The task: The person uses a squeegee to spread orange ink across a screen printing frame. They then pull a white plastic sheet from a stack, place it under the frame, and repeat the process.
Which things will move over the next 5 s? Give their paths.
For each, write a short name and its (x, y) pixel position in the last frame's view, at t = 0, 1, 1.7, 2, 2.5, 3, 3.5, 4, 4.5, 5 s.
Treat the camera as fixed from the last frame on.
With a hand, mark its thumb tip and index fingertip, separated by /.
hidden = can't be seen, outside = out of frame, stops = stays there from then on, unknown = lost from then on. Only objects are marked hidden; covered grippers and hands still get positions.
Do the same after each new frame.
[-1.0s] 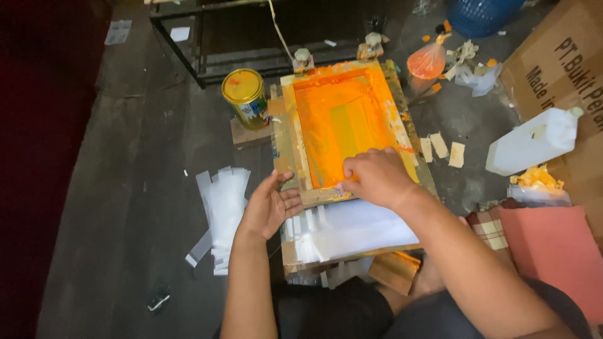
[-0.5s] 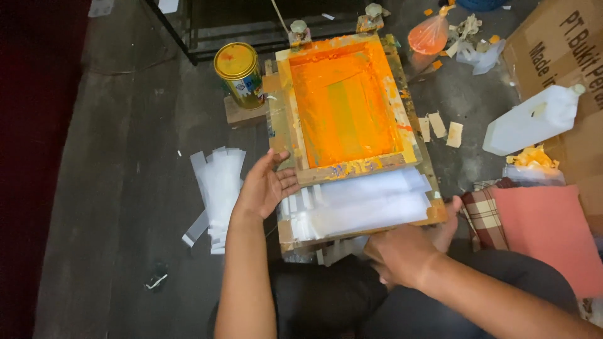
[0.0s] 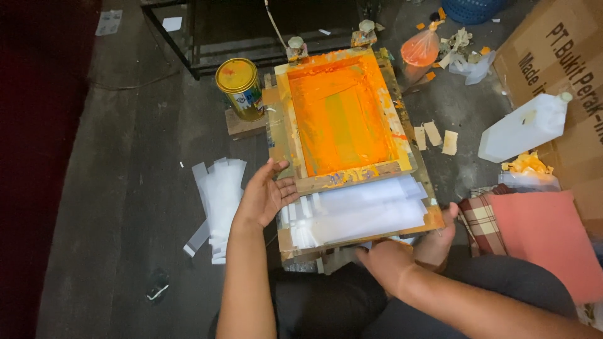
wooden squeegee: hidden (323, 86) (334, 128) (344, 154) (349, 160) (326, 99) (326, 97) (348, 167) (375, 145) (413, 115)
left hand: (270, 159)/(286, 163) (273, 162)/(288, 165) (270, 159)/(288, 162) (270, 158)/(288, 163) (270, 157)/(288, 162) (270, 158)/(287, 162) (271, 160)/(287, 163) (269, 158)/(287, 161) (269, 162)/(288, 161) (247, 163)/(276, 152)
right hand: (395, 284)/(363, 252) (339, 93)/(316, 76) (346, 132)/(335, 128) (354, 157)/(342, 152) (355, 162)/(342, 160) (333, 97)/(326, 91) (334, 102)/(324, 95) (353, 167)/(337, 162) (390, 149)/(373, 136) (429, 127)/(413, 113)

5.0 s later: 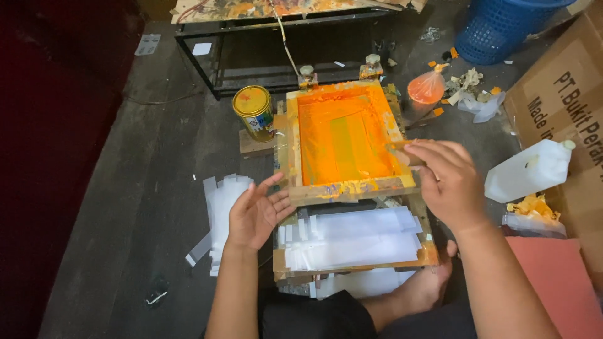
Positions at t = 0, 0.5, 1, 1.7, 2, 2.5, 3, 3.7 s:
wooden squeegee: (407, 153) (421, 139) (420, 137) (420, 133) (417, 129) stops
wooden screen printing frame with orange ink: (347, 141) (347, 127) (348, 126) (349, 123) stops
translucent white plastic strip: hidden (348, 188) (348, 188) (348, 188) (347, 176) (349, 177) (305, 236) (224, 222)
left hand: (250, 183)/(280, 174) (222, 195)/(261, 158) (223, 197)/(263, 159) (317, 199)/(308, 182) (342, 209)/(358, 180) (337, 208)/(348, 200) (265, 241)/(274, 235) (207, 236)/(205, 231)
right hand: (423, 164)/(408, 150) (436, 154)/(425, 139) (397, 174)/(427, 136) (412, 161)/(425, 132) stops

